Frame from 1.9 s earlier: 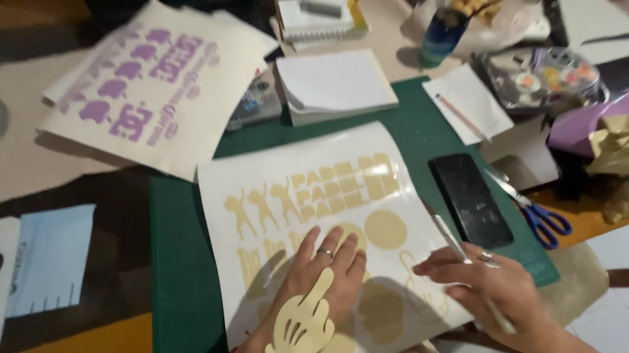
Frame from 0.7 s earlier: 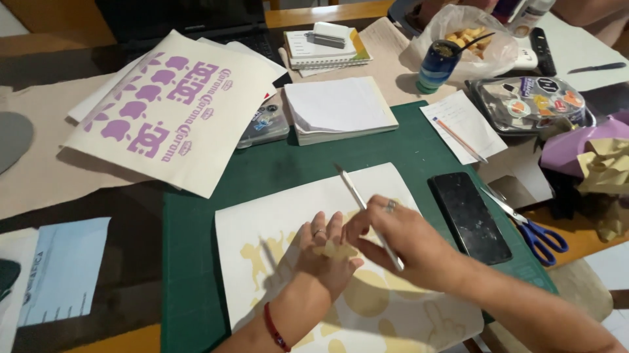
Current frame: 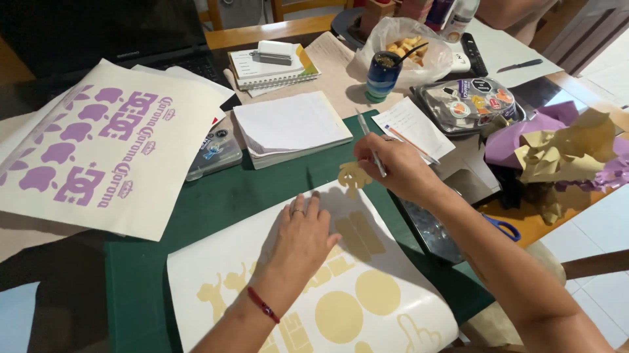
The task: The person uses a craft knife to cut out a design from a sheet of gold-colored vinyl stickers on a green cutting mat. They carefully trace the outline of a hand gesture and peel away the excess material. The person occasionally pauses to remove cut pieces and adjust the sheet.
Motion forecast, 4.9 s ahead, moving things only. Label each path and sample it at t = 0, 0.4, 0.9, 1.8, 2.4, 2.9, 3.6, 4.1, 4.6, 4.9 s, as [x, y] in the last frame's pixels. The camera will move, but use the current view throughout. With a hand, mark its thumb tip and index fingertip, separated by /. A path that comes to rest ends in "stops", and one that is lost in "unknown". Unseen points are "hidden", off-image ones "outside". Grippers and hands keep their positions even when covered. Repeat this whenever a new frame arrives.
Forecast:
silver craft knife: [371, 144] [346, 155] [321, 179] [347, 159] [336, 170] [316, 192] [379, 160] [367, 198] [359, 201] [380, 207]
gold hand-shaped vinyl cutout: [353, 177] hidden hidden [324, 177] hidden hidden [335, 184] stops
left hand: [339, 237]/[320, 220] [328, 239]/[314, 211] [301, 225]/[302, 226] [302, 228]/[294, 208] [310, 231]/[300, 218] [305, 231]/[296, 215] [313, 231]/[305, 201] [317, 232]/[311, 211] [317, 235]/[305, 211] [319, 227]/[304, 200]
right hand: [360, 164]/[360, 157] [344, 170]/[341, 163] [320, 196]/[318, 191] [336, 179]/[335, 167] [333, 185]/[329, 179] [316, 212]/[313, 203] [366, 178]/[359, 169] [360, 220]/[356, 204] [352, 218]/[350, 206] [374, 230]/[366, 212]

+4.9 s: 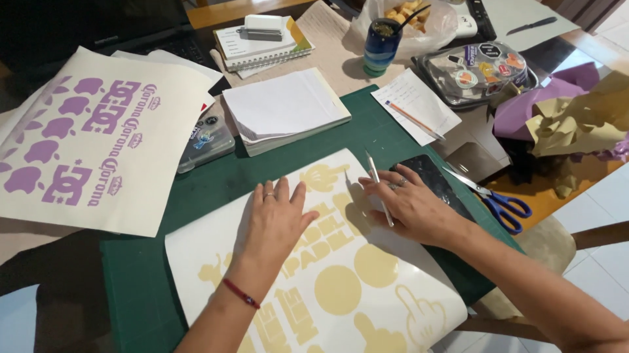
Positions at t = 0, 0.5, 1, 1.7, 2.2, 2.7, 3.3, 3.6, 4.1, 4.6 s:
silver craft knife: [379, 189] [375, 198] [376, 197] [411, 247] [436, 252] [451, 327] [450, 324] [449, 322] stops
left hand: [316, 213]/[300, 186] [309, 199]/[302, 180] [307, 197]/[301, 178] [309, 204]/[301, 169] outside/[369, 321] outside/[367, 319] outside/[366, 318] outside/[366, 318] outside/[374, 323] outside/[378, 324]
right hand: [373, 214]/[364, 196] [365, 226]/[360, 204] [365, 225]/[361, 202] [399, 283]/[393, 258] [423, 283]/[412, 257] [459, 317]/[455, 334] [452, 309]/[449, 327] [450, 307]/[448, 324] [448, 306]/[446, 325] [444, 306]/[444, 325]

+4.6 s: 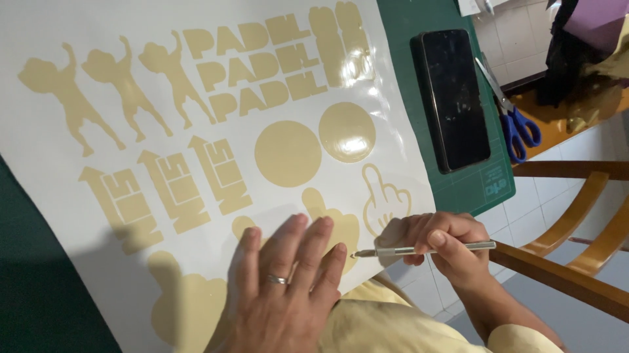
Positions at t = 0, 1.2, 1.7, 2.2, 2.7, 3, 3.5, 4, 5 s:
silver craft knife: [425, 250] [430, 252] [425, 257] [421, 260] [420, 261] [423, 261] [422, 260] [420, 256] [408, 251]
left hand: [341, 282]/[346, 246] [347, 249]/[349, 263] [341, 242]/[346, 257] [360, 269]/[339, 258] [338, 248]/[326, 260] [329, 243]/[317, 249] [324, 232]/[314, 246] [325, 229]/[313, 241] [326, 233]/[315, 237]
right hand: [430, 235]/[419, 252] [440, 233]/[427, 253] [426, 249]/[415, 260] [419, 257]/[409, 264] [421, 255]/[414, 265] [424, 256]/[417, 266] [431, 250]/[411, 262] [431, 248]/[415, 260] [426, 239]/[404, 253]

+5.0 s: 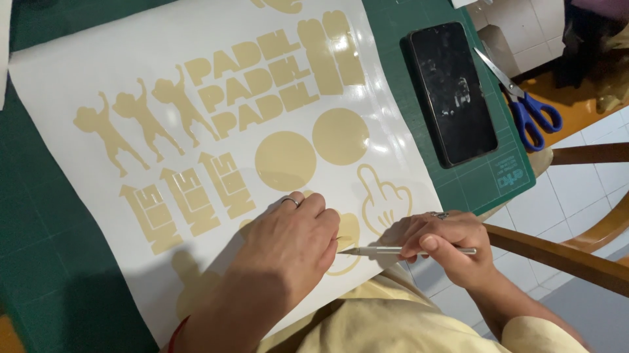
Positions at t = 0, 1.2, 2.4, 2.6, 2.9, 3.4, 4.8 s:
right hand: [422, 238]/[405, 253] [420, 225]/[411, 247] [417, 233]/[411, 251] [407, 240]/[404, 253] [407, 240]/[403, 252] [417, 229]/[410, 248] [413, 234]/[409, 252]

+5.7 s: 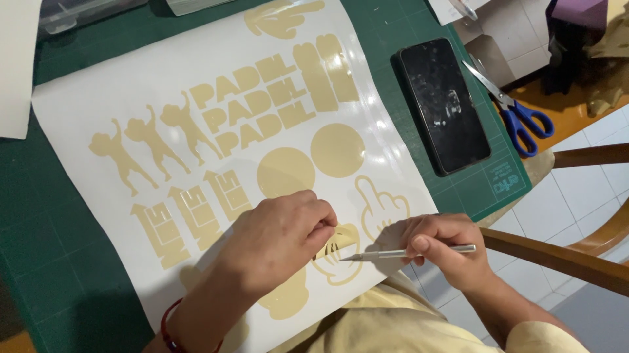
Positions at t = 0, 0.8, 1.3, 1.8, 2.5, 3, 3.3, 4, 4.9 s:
silver craft knife: [408, 253] [407, 250] [406, 250] [406, 250] [415, 234] [417, 237] [416, 238] [417, 231] [417, 238]
gold hand-shaped vinyl cutout: [338, 238] [334, 237] [330, 231] [327, 224] [325, 222] [323, 217] [322, 215] [328, 224] [330, 227]
left hand: [326, 223]/[325, 238] [322, 223]/[323, 236] [321, 212]/[321, 221] [318, 206]/[315, 216] [314, 204]/[314, 216] [317, 197]/[316, 210] [316, 195]/[315, 208] [323, 206]/[325, 216] [320, 208]/[332, 217]
right hand: [412, 238]/[408, 256] [410, 234]/[404, 252] [410, 234]/[404, 252] [412, 234]/[405, 252] [431, 217]/[421, 238] [432, 216]/[425, 239] [431, 218]/[422, 241] [437, 212]/[425, 236] [437, 217]/[424, 241]

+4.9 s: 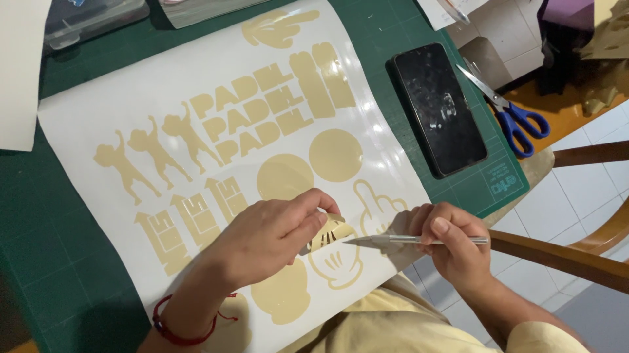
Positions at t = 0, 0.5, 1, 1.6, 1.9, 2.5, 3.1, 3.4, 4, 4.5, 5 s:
silver craft knife: [416, 240] [417, 241] [417, 242] [431, 272] [409, 287] [402, 293] [398, 296] [398, 294] [413, 250] stops
gold hand-shaped vinyl cutout: [329, 231] [333, 233] [339, 233] [344, 234] [343, 232] [352, 233] [344, 227] [339, 223] [328, 222] stops
left hand: [319, 213]/[331, 221] [321, 220]/[333, 223] [325, 223]/[337, 223] [329, 231]/[341, 227] [329, 221]/[345, 226] [341, 221]/[353, 219] [338, 216]/[354, 211] [330, 195]/[348, 202] [321, 192]/[342, 205] stops
right hand: [434, 219]/[423, 243] [433, 222]/[422, 245] [432, 223]/[423, 246] [435, 276]/[433, 278] [406, 304]/[400, 286] [393, 305]/[396, 290] [385, 307]/[391, 295] [388, 306]/[393, 293] [420, 236]/[408, 255] [418, 234]/[406, 253] [419, 230]/[407, 250]

